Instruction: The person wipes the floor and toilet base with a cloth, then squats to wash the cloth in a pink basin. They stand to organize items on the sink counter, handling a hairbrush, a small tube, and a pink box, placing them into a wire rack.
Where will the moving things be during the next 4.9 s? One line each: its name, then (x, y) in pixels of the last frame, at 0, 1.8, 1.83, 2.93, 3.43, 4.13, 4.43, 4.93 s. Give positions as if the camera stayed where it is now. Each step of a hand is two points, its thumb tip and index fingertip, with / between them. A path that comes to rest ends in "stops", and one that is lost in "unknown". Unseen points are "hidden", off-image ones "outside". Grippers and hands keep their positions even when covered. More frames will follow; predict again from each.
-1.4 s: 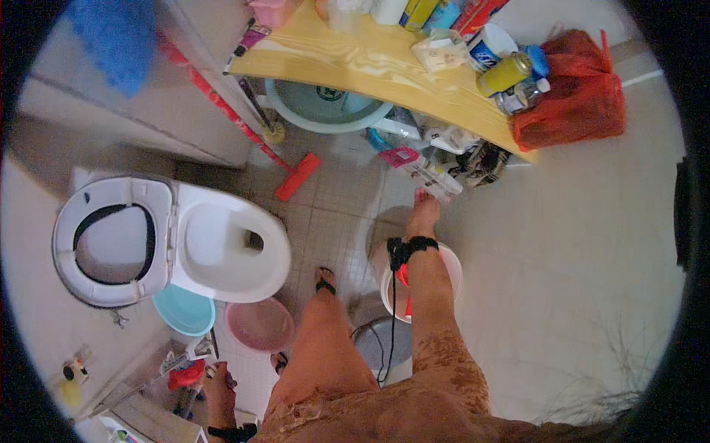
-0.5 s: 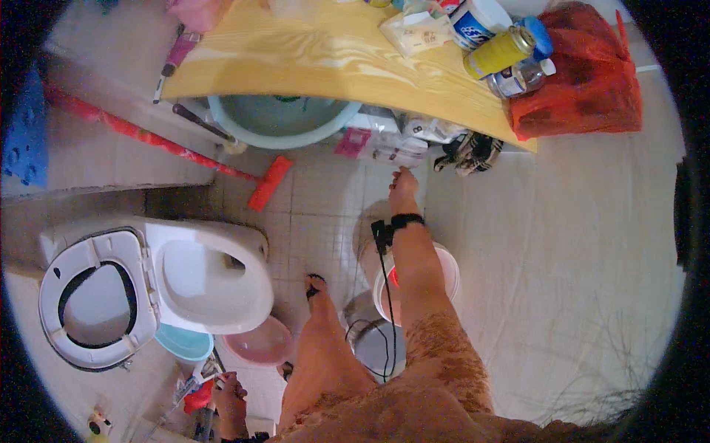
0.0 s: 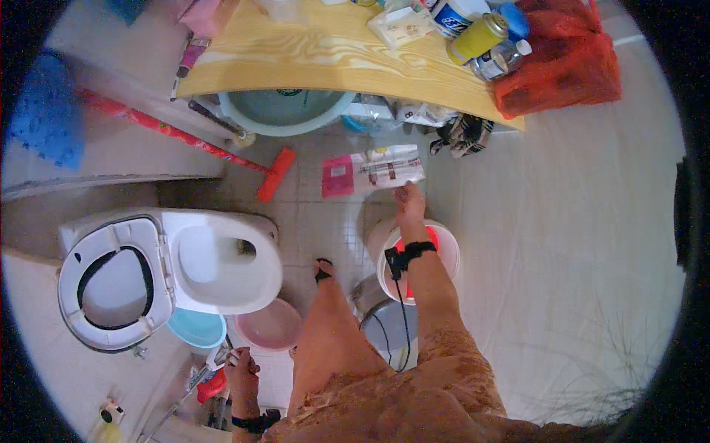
pink and white rack packaging card: (373, 171) (381, 292) (378, 293) (342, 304) (346, 282) (340, 283) (339, 297) (335, 312)
bunch of small cosmetic tubes: (235, 357) (338, 407) (339, 408) (344, 398) (339, 383) (349, 334) (349, 339) (346, 350)
left hand: (244, 348)/(244, 353) (354, 386)/(345, 383) (354, 387)/(347, 385) (340, 380)/(347, 384) (344, 359)/(346, 365) (348, 327)/(347, 322) (348, 333)/(350, 333) (346, 345)/(347, 343)
right hand: (409, 182)/(405, 178) (412, 165)/(402, 179) (407, 163)/(394, 176) (334, 208)/(328, 215) (352, 188)/(334, 205) (376, 271)/(380, 273) (377, 279)/(378, 280) (373, 285)/(376, 284)

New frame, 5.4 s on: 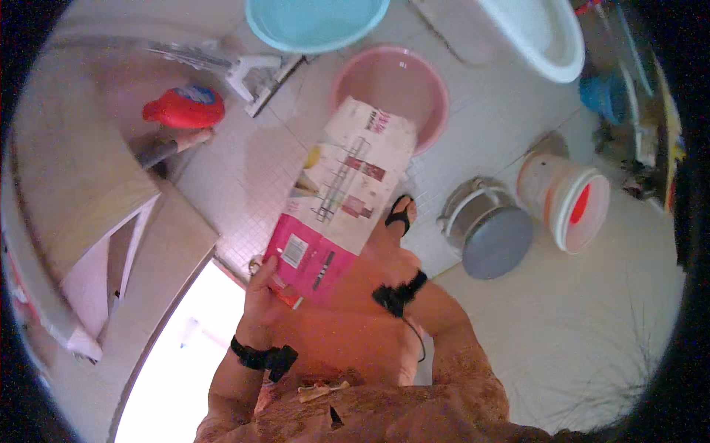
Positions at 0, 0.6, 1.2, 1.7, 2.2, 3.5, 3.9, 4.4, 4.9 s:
pink and white rack packaging card: (339, 199) (316, 181) (255, 260) (249, 248) (249, 251) (214, 320) (236, 312) (227, 296) (237, 271)
beige cloth: (63, 287) (63, 287) (63, 287) (63, 287) (63, 287) (63, 287) (152, 147) (136, 140) (204, 205)
bunch of small cosmetic tubes: (257, 266) (254, 246) (248, 310) (234, 307) (228, 308) (215, 329) (216, 327) (211, 314) (219, 310)
left hand: (268, 253)/(281, 239) (269, 233)/(279, 226) (262, 309)/(264, 299) (245, 298)/(243, 294) (237, 299)/(237, 298) (224, 323)/(226, 321) (225, 325)/(226, 319) (219, 312)/(224, 307) (230, 305)/(235, 299)
right hand: (348, 207)/(341, 207) (295, 250)/(294, 225) (285, 293)/(279, 284) (314, 199)/(306, 208) (290, 208)/(270, 208) (125, 300)/(128, 275) (114, 288)/(88, 246) (75, 218)/(64, 180) (197, 127)/(169, 82)

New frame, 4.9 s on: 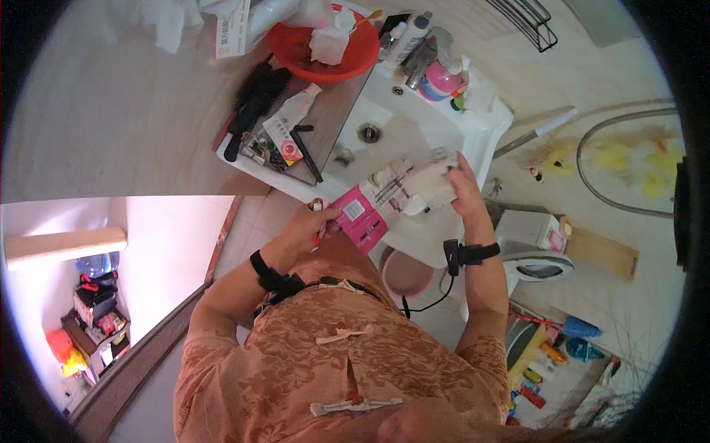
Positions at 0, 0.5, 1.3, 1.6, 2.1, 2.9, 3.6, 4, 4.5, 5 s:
pink and white rack packaging card: (374, 203) (374, 213) (364, 219) (360, 218) (360, 214) (360, 208) (342, 201) (340, 202) (340, 201) (347, 200)
beige cloth: (430, 183) (435, 161) (408, 130) stops
black hair ties: (344, 157) (344, 157) (364, 134) (367, 136) (331, 121) (358, 130) (318, 129) (326, 131) (330, 130) (333, 129)
slim black comb: (307, 155) (307, 155) (307, 155) (307, 155) (307, 155) (307, 155) (307, 155) (326, 140) (295, 110) (290, 116)
bunch of small cosmetic tubes: (316, 206) (309, 224) (301, 239) (298, 237) (303, 226) (301, 222) (293, 213) stops
left hand: (338, 210)/(336, 211) (331, 227)/(326, 231) (320, 241)/(316, 244) (318, 239)/(315, 242) (321, 230)/(317, 232) (321, 223)/(316, 229) (313, 214)/(310, 218) stops
right hand: (446, 172)/(441, 147) (421, 150)/(416, 145) (361, 138)/(371, 132) (367, 133)/(370, 127) (327, 125)/(325, 114) (353, 115)/(350, 107) (327, 131)/(331, 118) (339, 158)/(341, 145) (302, 130)/(308, 118) (343, 137)/(345, 123)

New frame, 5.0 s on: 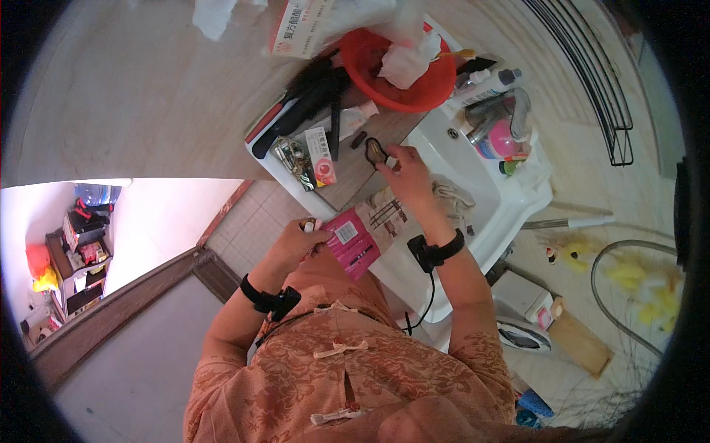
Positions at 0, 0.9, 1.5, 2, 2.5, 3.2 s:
pink and white rack packaging card: (366, 230) (371, 223) (373, 224) (370, 227) (367, 257) (368, 250)
beige cloth: (453, 202) (445, 196) (436, 210) (397, 208) (392, 222) (411, 210)
black hair ties: (376, 152) (352, 146) stops
right hand: (383, 163)/(390, 148) (441, 204)/(441, 186) (433, 209)/(438, 183) (391, 221)/(390, 203) (382, 234)/(381, 212) (402, 220)/(405, 197)

